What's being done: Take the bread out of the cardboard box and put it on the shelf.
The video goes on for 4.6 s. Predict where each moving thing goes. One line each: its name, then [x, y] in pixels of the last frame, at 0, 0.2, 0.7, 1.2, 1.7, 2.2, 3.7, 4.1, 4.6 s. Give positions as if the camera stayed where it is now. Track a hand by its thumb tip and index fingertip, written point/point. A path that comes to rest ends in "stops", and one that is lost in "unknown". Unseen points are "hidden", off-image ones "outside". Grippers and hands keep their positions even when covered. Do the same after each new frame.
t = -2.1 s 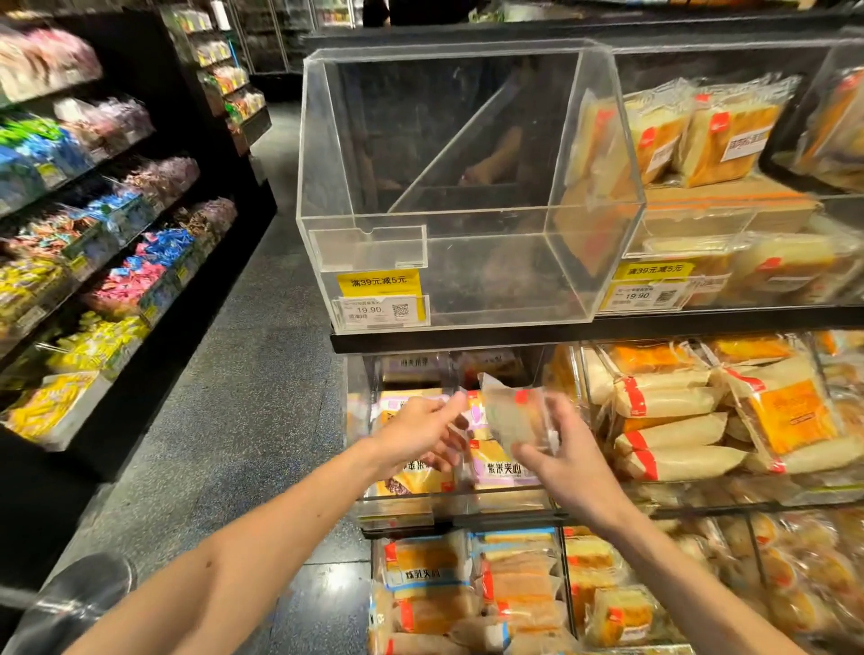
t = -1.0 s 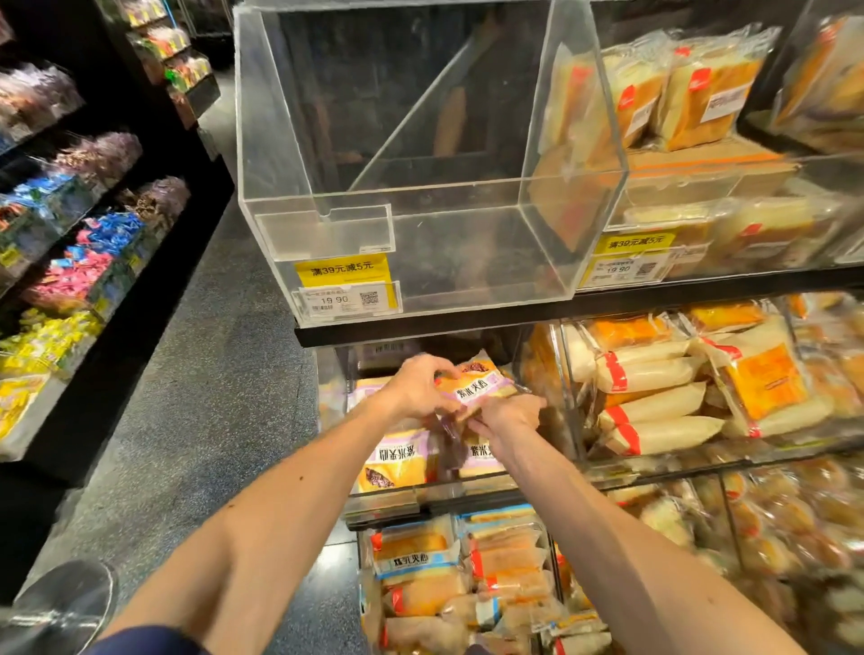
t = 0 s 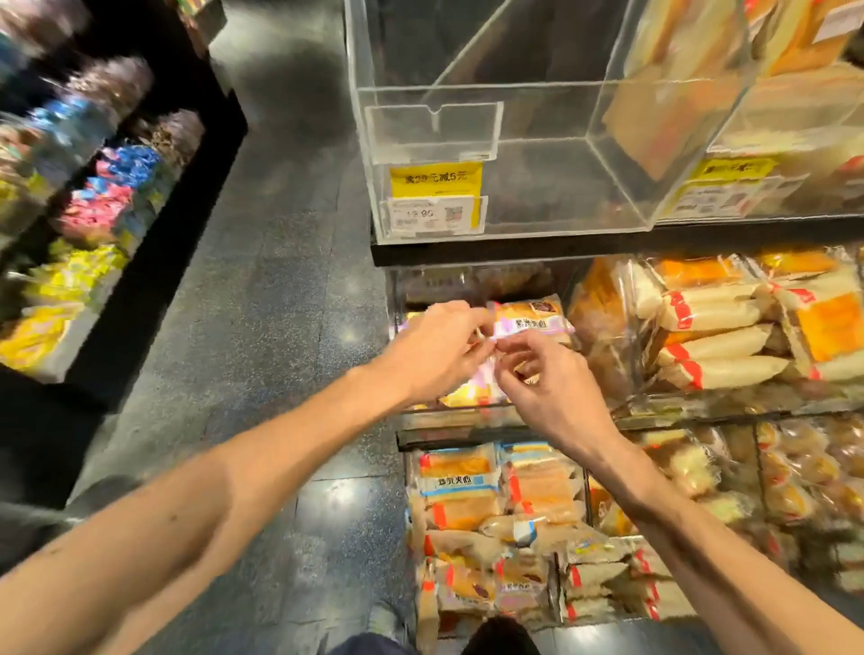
round bun in purple-striped wrapper: hidden hidden hidden outside outside outside outside outside [777, 563]
left hand: [492, 340]/[493, 334] [339, 457]/[334, 442] outside outside outside outside outside unknown
right hand: [496, 369]/[494, 351] [382, 496]/[374, 461] outside outside outside outside outside outside outside

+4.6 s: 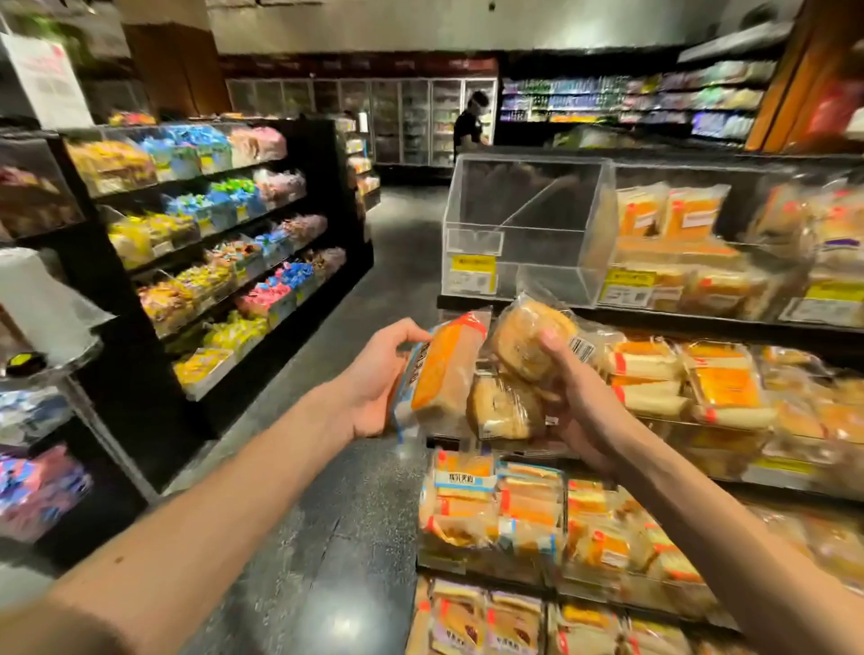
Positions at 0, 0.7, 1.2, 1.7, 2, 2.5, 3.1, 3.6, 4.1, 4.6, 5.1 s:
blue-label orange sandwich bread pack: [439, 374] [488, 137] [494, 222] [483, 260] [486, 256] [486, 256] [486, 256] hidden hidden hidden hidden
round bun in purple-striped wrapper: [537, 338] [582, 130] [585, 126] [568, 155] [572, 153] [603, 123] outside outside outside outside outside
round bun in purple-striped wrapper: [505, 408] [554, 197] [564, 183] [549, 204] [552, 204] [567, 176] [743, 295] outside outside outside outside
left hand: [431, 346]/[450, 372] [495, 143]/[487, 125] [505, 225]/[507, 212] [492, 253]/[491, 241] [524, 228]/[523, 232] [561, 163]/[570, 176] [739, 327]/[744, 278] outside outside outside outside
right hand: [538, 330]/[507, 350] [578, 122]/[571, 141] [575, 118]/[585, 136] [559, 145]/[571, 165] [567, 146]/[576, 163] [617, 116]/[604, 130] [836, 336]/outside outside outside outside outside

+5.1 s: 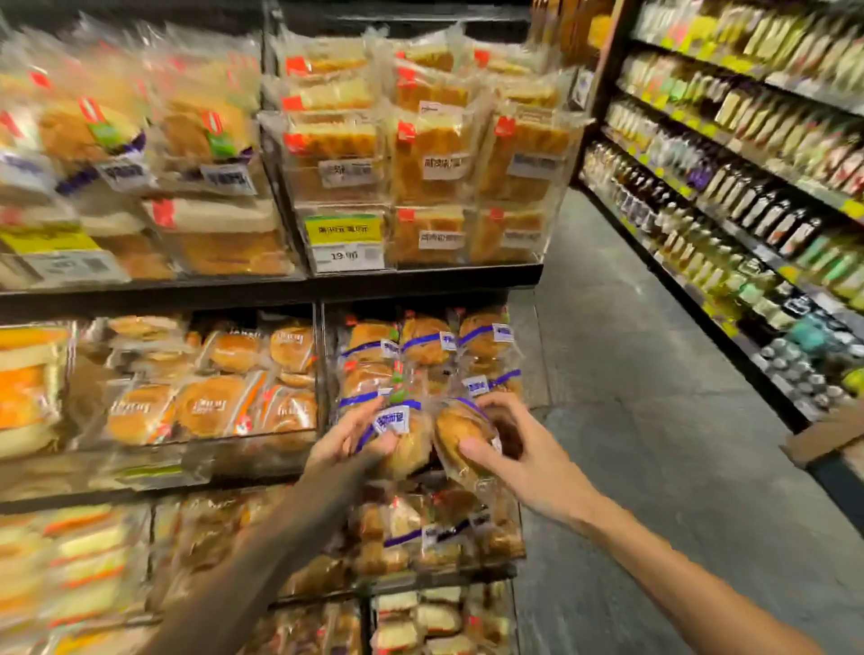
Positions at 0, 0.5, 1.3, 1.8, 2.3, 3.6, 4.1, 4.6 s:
round bun in purple-striped wrapper: [467, 438] [438, 379] hidden hidden [434, 391] hidden hidden hidden
round bun in purple-striped wrapper: [396, 435] [333, 408] [482, 336] [486, 379] [487, 383] hidden hidden hidden
left hand: [395, 441]/[391, 401] [339, 411]/[323, 374] [469, 336]/[481, 303] [490, 385]/[484, 352] [458, 345]/[443, 348] unknown
right hand: [457, 442]/[470, 406] [441, 402]/[440, 351] [482, 362]/[491, 298] [495, 390]/[506, 365] [474, 344]/[483, 315] unknown

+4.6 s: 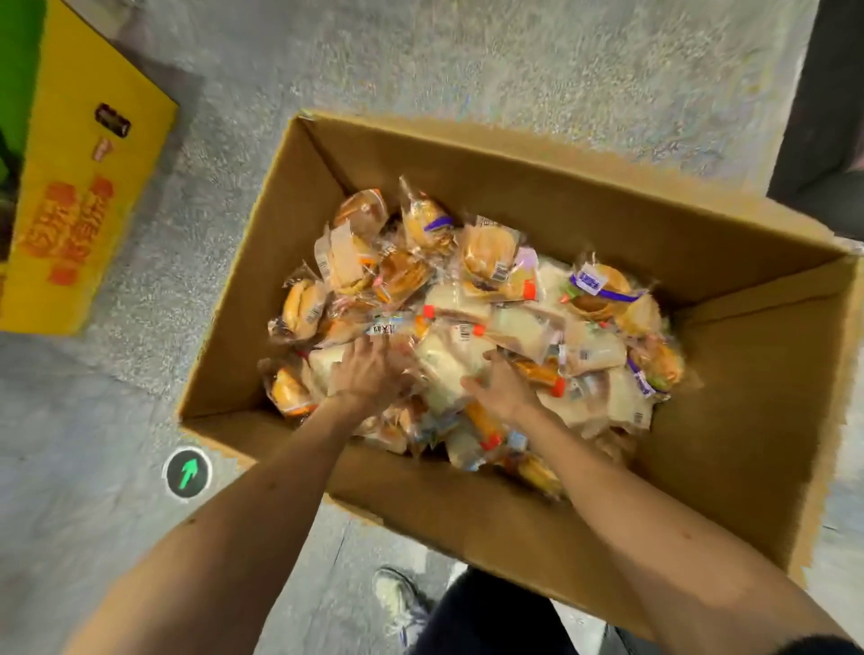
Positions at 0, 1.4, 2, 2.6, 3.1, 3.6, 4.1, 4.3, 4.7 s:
brown pancake bun in clear wrapper: hidden [443, 412] [409, 392] [439, 368] [440, 629] hidden hidden hidden hidden
purple-label sandwich bread pack: hidden hidden [457, 344] [530, 298] outside hidden hidden hidden hidden
purple-label sandwich bread pack: [520, 331] [522, 342] [478, 386] [532, 371] outside hidden hidden hidden hidden
left hand: [412, 374]/[383, 338] [440, 439]/[445, 394] [420, 403]/[413, 368] [439, 371]/[441, 348] outside/[490, 584] unknown
right hand: [460, 374]/[484, 355] [514, 330]/[520, 342] [473, 371]/[466, 375] [524, 348]/[522, 343] outside unknown

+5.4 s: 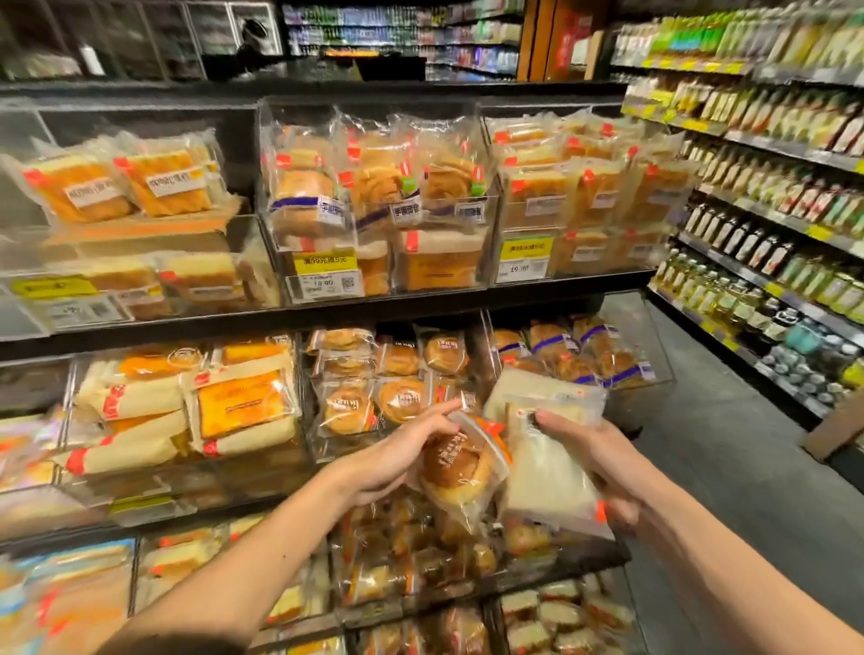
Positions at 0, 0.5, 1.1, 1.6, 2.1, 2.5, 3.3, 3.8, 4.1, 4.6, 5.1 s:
brown pancake bun in clear wrapper: [459, 462] [438, 372] [425, 392] [422, 395] hidden hidden hidden hidden hidden hidden hidden
purple-label sandwich bread pack: hidden hidden hidden hidden [439, 396] [249, 468] outside outside outside [12, 466] outside
purple-label sandwich bread pack: [533, 393] [531, 338] [525, 331] [513, 328] [458, 327] [301, 362] outside outside outside outside outside
purple-label sandwich bread pack: [553, 469] [576, 380] [570, 370] [558, 369] [502, 382] [339, 422] outside outside outside outside outside
left hand: [469, 426]/[471, 400] [431, 369]/[421, 357] [422, 352]/[391, 340] [419, 349]/[405, 342] [441, 362]/[450, 367] [257, 478]/[252, 438] outside outside outside [2, 489]/[39, 477] outside/[9, 457]
right hand: [535, 418]/[526, 413] [552, 344]/[536, 349] [547, 340]/[530, 345] [536, 337]/[519, 340] [486, 347]/[464, 349] [326, 386]/[306, 391] outside outside outside/[4, 442] outside/[18, 435] outside

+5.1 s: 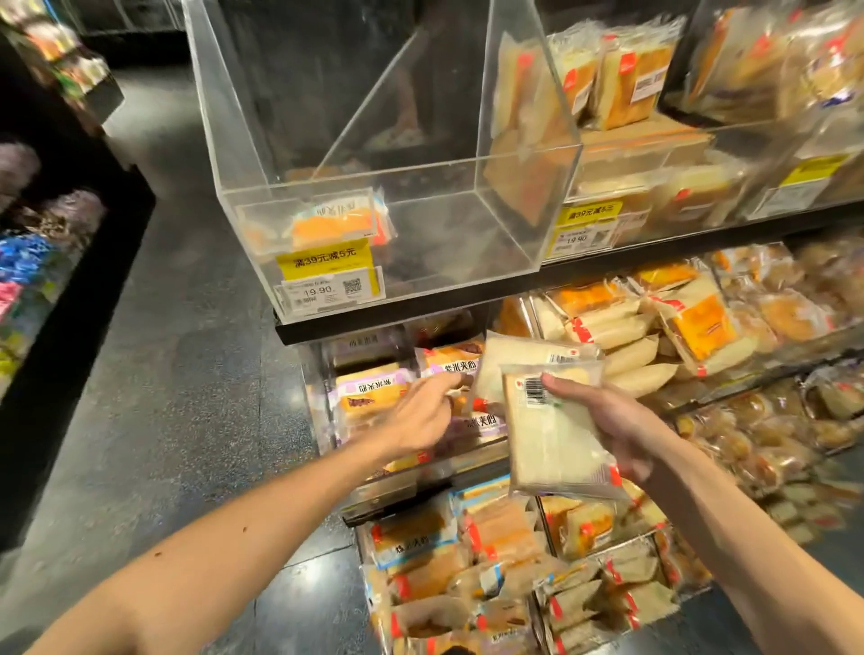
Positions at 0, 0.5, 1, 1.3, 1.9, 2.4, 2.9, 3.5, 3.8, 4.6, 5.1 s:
purple-label sandwich bread pack: [520, 359] [427, 377] [394, 389] [380, 384] [375, 377] [375, 377] [375, 377] [375, 377] hidden hidden hidden
purple-label sandwich bread pack: [558, 432] [523, 430] [533, 411] [530, 398] [438, 401] [398, 426] [379, 443] [387, 491] hidden hidden hidden
left hand: [442, 397]/[461, 395] [416, 378]/[402, 366] [366, 393]/[400, 370] [350, 412]/[372, 373] [427, 397]/[420, 375] [388, 411]/[386, 387] [352, 419]/[360, 408] outside outside unknown
right hand: [543, 386]/[526, 382] [490, 396]/[479, 405] [504, 375]/[492, 382] [505, 367]/[503, 355] [426, 459]/[421, 340] [430, 417]/[438, 391] [416, 425]/[425, 437] outside outside outside outside

